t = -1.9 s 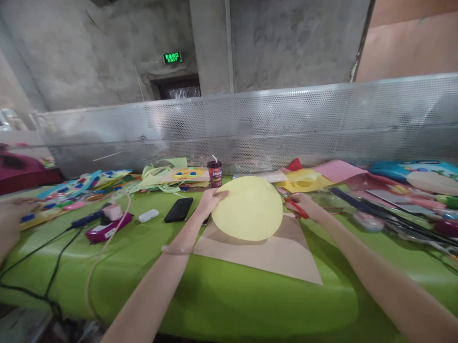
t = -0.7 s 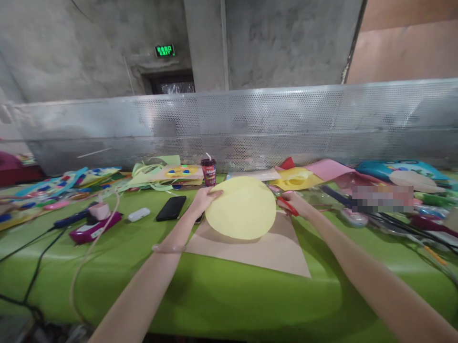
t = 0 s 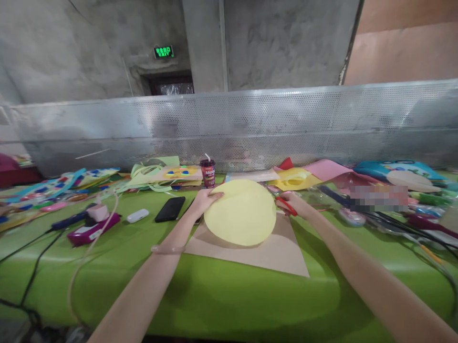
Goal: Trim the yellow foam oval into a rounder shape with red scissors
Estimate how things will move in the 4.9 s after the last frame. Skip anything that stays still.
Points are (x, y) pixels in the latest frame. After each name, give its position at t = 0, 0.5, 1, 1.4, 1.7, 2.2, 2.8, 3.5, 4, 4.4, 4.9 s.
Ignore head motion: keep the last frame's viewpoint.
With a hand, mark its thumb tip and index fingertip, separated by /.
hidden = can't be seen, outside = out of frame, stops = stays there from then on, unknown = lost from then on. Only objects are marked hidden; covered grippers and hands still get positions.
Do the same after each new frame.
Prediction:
yellow foam oval: (240, 212) (239, 204) (239, 204) (239, 208) (240, 209) (237, 202) (240, 208) (241, 211) (239, 210) (240, 209) (239, 205)
red-handled scissors: (283, 203) (284, 202) (283, 202) (283, 204) (283, 203) (287, 202) (287, 203) (285, 205) (285, 204) (284, 203) (284, 193)
right hand: (276, 203)/(283, 207) (274, 201)/(284, 207) (274, 201)/(284, 207) (273, 203)/(283, 208) (274, 203)/(282, 208) (277, 202)/(286, 210) (276, 204)/(286, 213) (274, 205)/(284, 211) (275, 204)/(284, 210) (275, 204)/(284, 209) (279, 194)/(284, 193)

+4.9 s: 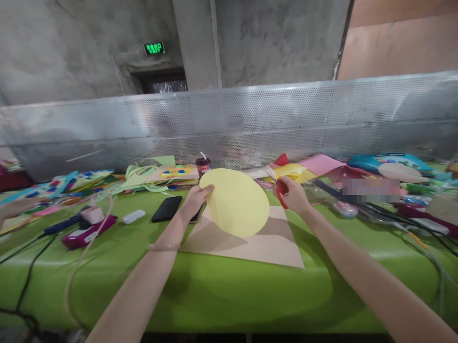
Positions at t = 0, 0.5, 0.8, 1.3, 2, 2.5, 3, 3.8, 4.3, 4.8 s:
red-handled scissors: (279, 189) (275, 198) stops
right hand: (274, 189)/(279, 188) (266, 198)/(276, 203) (267, 199)/(276, 203) (266, 200)/(273, 204) (268, 201)/(273, 203) (267, 201)/(274, 204) (267, 200)/(275, 203) (268, 200)/(274, 203) (270, 201)/(276, 203) (270, 200)/(278, 203)

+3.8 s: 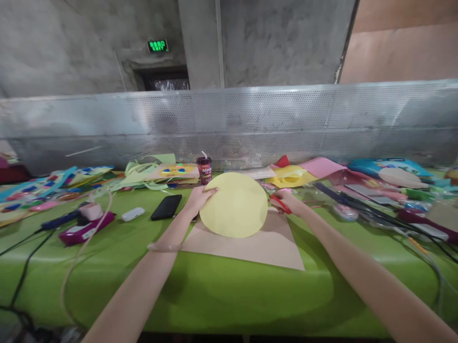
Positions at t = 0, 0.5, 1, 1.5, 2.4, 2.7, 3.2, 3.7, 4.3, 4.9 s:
yellow foam oval: (234, 205) (233, 206) (233, 205) (236, 214) (237, 262) (241, 218) (236, 191) stops
red-handled scissors: (276, 201) (278, 201) (279, 201) (278, 195) (263, 201) (276, 189) (278, 191) (275, 195) stops
left hand: (218, 190)/(217, 190) (218, 190)/(217, 190) (219, 190)/(217, 190) (224, 194)/(223, 193) (234, 203)/(234, 188) (227, 193)/(230, 191) (214, 183)/(215, 184) stops
right hand: (268, 201)/(274, 205) (271, 202)/(277, 205) (271, 202)/(278, 204) (269, 194)/(276, 200) (256, 207)/(258, 202) (265, 191)/(269, 188) (273, 192)/(276, 196) (269, 197)/(270, 200) stops

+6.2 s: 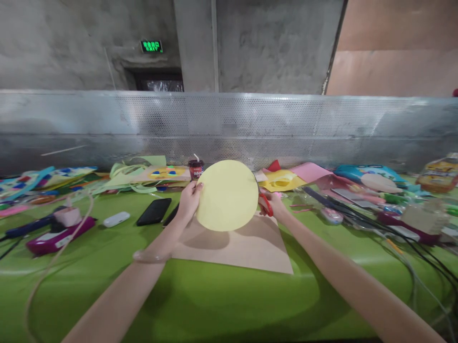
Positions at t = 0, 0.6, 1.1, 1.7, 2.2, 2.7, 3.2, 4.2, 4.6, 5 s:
yellow foam oval: (227, 195) (227, 197) (228, 198) (227, 199) (226, 200) (226, 200) (226, 201) (225, 204) stops

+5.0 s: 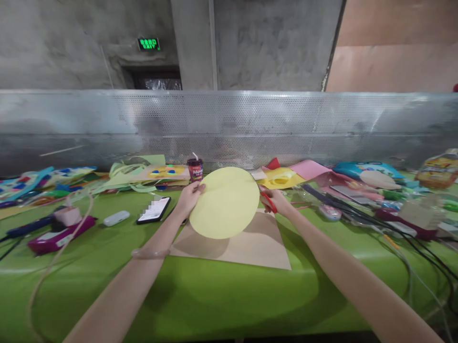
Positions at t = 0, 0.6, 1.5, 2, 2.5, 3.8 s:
yellow foam oval: (225, 203) (225, 205) (224, 207) (224, 210) (224, 213) (224, 218)
left hand: (207, 185)/(208, 188) (208, 186)/(208, 190) (209, 187)/(211, 190) (211, 189)/(212, 191) (212, 190)/(214, 191) (215, 194)/(216, 196)

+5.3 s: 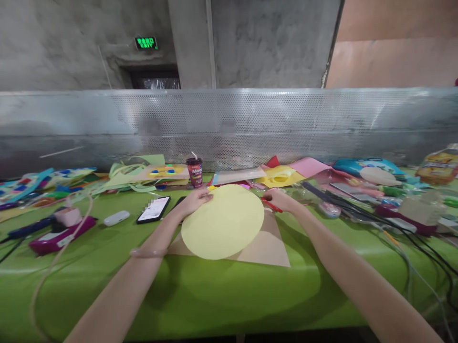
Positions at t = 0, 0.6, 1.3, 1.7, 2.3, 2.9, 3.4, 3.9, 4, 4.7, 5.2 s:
yellow foam oval: (223, 222) (223, 226) (222, 230) (222, 232) (223, 235) (223, 239) (223, 241) (223, 242) (223, 243) (223, 245) (223, 250)
red-handled scissors: (269, 203) (267, 204) (267, 205) (266, 207) (265, 206) (265, 208) (264, 208) (262, 208) (262, 208) (259, 210) (258, 211)
left hand: (216, 197)/(217, 198) (217, 198)/(218, 201) (218, 200)/(217, 203) (219, 202)/(220, 204) (218, 201)/(219, 205) (221, 203)/(220, 206) (221, 204)/(220, 207) (221, 206)/(217, 210) (221, 206)/(217, 211) (222, 208)/(217, 212) (223, 209)/(220, 214)

